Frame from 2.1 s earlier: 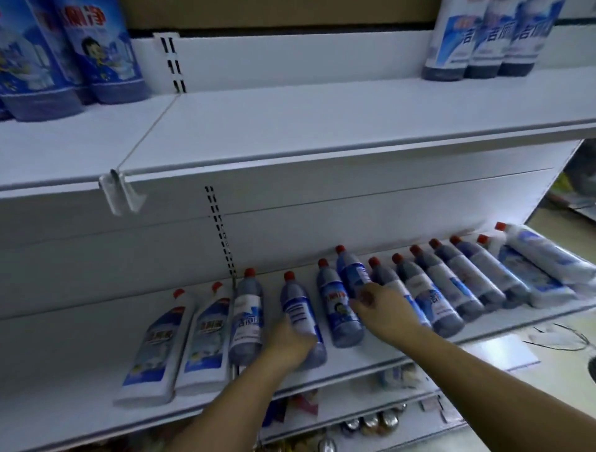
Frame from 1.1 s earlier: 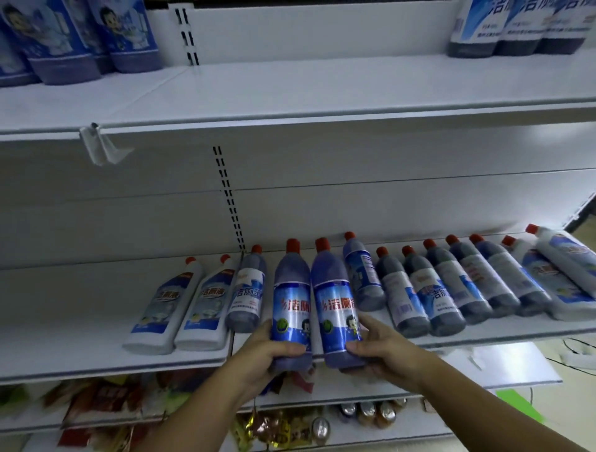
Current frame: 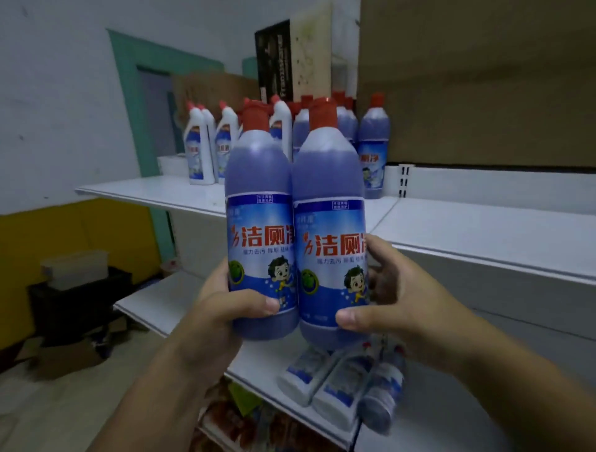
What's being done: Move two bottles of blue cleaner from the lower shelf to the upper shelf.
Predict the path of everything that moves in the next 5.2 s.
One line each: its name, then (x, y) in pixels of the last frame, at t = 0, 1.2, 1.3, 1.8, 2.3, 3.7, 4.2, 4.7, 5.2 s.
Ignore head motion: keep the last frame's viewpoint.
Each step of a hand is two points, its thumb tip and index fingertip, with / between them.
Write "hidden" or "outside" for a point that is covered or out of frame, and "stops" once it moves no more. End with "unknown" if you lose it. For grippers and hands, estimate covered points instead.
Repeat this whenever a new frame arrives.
blue cleaner bottle with cartoon label: (261, 228) (297, 153) (295, 153) stops
blue cleaner bottle with cartoon label: (330, 228) (373, 147) (373, 151) (373, 146) stops
blue cleaner bottle with white label: (384, 381) (384, 381) (384, 381) (384, 381) (384, 381) (422, 390) (372, 397) (284, 380) (189, 248)
blue cleaner bottle with cartoon label: (531, 426) (531, 426) (531, 426) (531, 426) (531, 426) (504, 444) (439, 433) (354, 397) (290, 268)
left hand: (275, 315)/(287, 256) (303, 190)/(299, 165) (303, 189)/(298, 165) (305, 186)/(302, 164) (325, 288)/(329, 291) (438, 435)/(430, 403) outside/(384, 413) outside/(301, 393) (156, 289)/(227, 212)
right hand: (334, 325)/(325, 243) (353, 185)/(359, 158) (352, 187)/(358, 161) (352, 179)/(363, 161) (380, 176)/(378, 190) (485, 437)/(498, 446) outside/(438, 432) outside/(332, 387) (212, 323)/(247, 251)

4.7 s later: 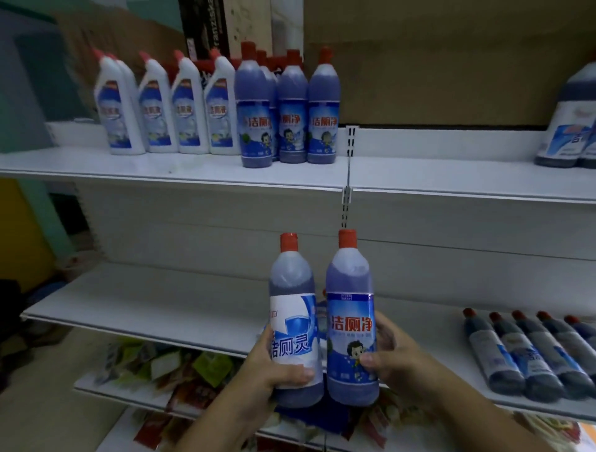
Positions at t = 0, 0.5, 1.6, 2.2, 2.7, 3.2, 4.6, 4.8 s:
blue cleaner bottle with white label: (294, 323) (203, 195) (212, 101) (384, 127) outside outside outside outside
blue cleaner bottle with cartoon label: (351, 322) (281, 204) (288, 116) stops
left hand: (315, 393)/(309, 330) (225, 236)/(245, 166) (234, 157)/(236, 123) (406, 193)/(395, 143) outside outside outside/(578, 127) outside/(570, 131)
right hand: (356, 374)/(336, 317) (287, 259)/(271, 202) (279, 143)/(288, 126) (407, 171)/(408, 151) outside outside outside outside

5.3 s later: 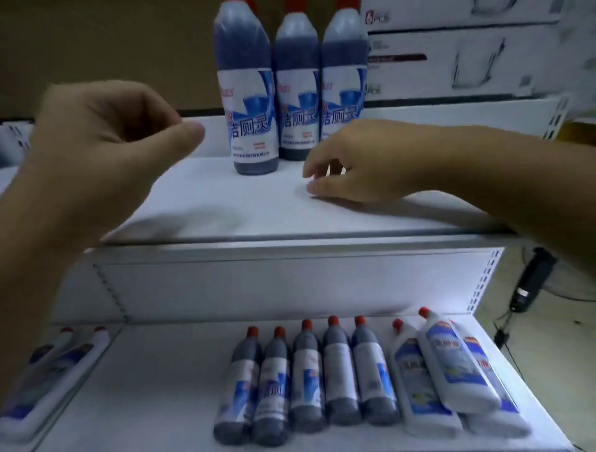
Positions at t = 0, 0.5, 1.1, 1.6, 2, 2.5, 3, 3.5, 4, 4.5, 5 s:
blue cleaner bottle with white label: (239, 387) (239, 387) (233, 390) (210, 432) outside (167, 27) (316, 99) (304, 91) (298, 86) (299, 144) (299, 144)
blue cleaner bottle with white label: (273, 388) (273, 388) (264, 390) (261, 435) outside (358, 29) (375, 97) (355, 94) (350, 88) (357, 68) (357, 68)
left hand: (210, 122)/(193, 149) (243, 383)/(233, 383) (243, 410)/(231, 409) outside unknown
right hand: (298, 186)/(294, 178) (304, 374)/(306, 393) (255, 407)/(261, 429) outside outside (393, 184)/(352, 99) (350, 149)/(363, 110) (339, 162)/(348, 127) (334, 162)/(347, 113) (479, 178)/(469, 188) (359, 377)/(362, 366)

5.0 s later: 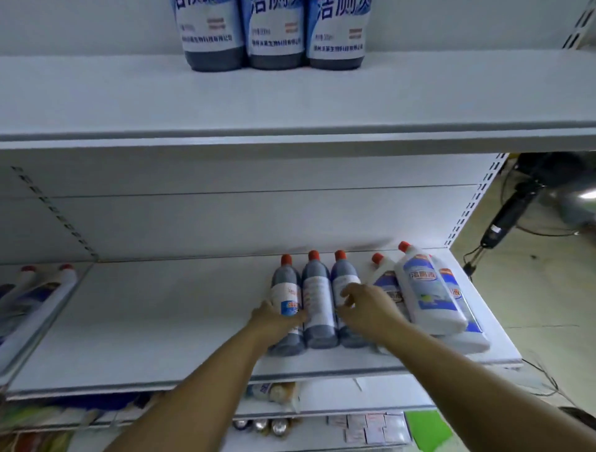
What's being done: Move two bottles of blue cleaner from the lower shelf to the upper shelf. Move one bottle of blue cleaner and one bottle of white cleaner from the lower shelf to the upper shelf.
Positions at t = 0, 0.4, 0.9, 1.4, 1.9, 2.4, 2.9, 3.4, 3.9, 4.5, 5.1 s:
blue cleaner bottle with white label: (287, 305) (267, 302) (224, 322) (199, 394) outside hidden outside outside outside stops
blue cleaner bottle with white label: (318, 300) (303, 296) (277, 309) (280, 364) outside hidden outside outside outside stops
blue cleaner bottle with white label: (346, 291) (346, 291) (346, 291) (346, 291) (346, 291) (346, 291) (346, 291) (346, 291) (346, 291) (358, 306) (356, 297)
left hand: (312, 310)/(283, 312) (276, 315)/(272, 314) (235, 362)/(241, 335) outside/(232, 397) outside unknown
right hand: (337, 304)/(340, 294) (290, 330)/(311, 293) (267, 318)/(286, 311) (292, 342)/(273, 352) outside/(202, 441) unknown

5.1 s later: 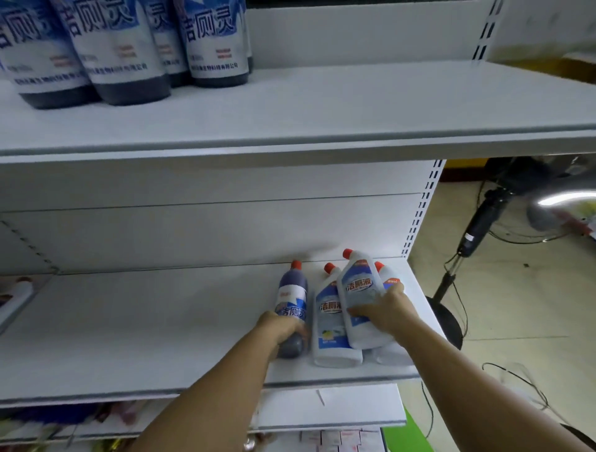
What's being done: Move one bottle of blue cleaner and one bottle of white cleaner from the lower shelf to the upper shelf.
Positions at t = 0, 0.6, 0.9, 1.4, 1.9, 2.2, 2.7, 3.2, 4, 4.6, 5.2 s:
blue cleaner bottle with white label: (292, 308) (174, 433) outside hidden outside outside hidden hidden hidden hidden hidden
white angled-neck cleaner bottle: (363, 300) (309, 382) outside outside outside outside outside hidden hidden hidden outside
left hand: (309, 329)/(285, 318) outside/(196, 398) outside outside (237, 47)/outside (239, 40)/outside outside unknown
right hand: (346, 302)/(375, 294) outside/(307, 386) outside/(259, 448) outside outside outside outside unknown

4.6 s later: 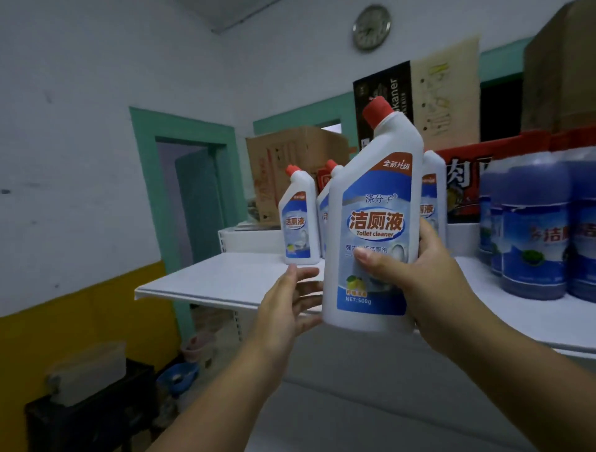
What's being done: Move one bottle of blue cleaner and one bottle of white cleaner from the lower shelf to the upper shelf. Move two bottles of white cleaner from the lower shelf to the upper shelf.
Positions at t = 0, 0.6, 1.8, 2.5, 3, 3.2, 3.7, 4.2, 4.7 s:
white angled-neck cleaner bottle: (374, 224) (333, 194) (316, 214) (302, 224) hidden hidden hidden hidden hidden
left hand: (293, 263)/(321, 271) (344, 286)/(354, 277) (324, 288)/(350, 275) (291, 344)/(315, 339) outside outside outside outside outside/(580, 362)
right hand: (358, 256)/(373, 215) (323, 205)/(340, 187) (336, 256)/(355, 247) (357, 279)/(365, 271) outside outside outside outside outside

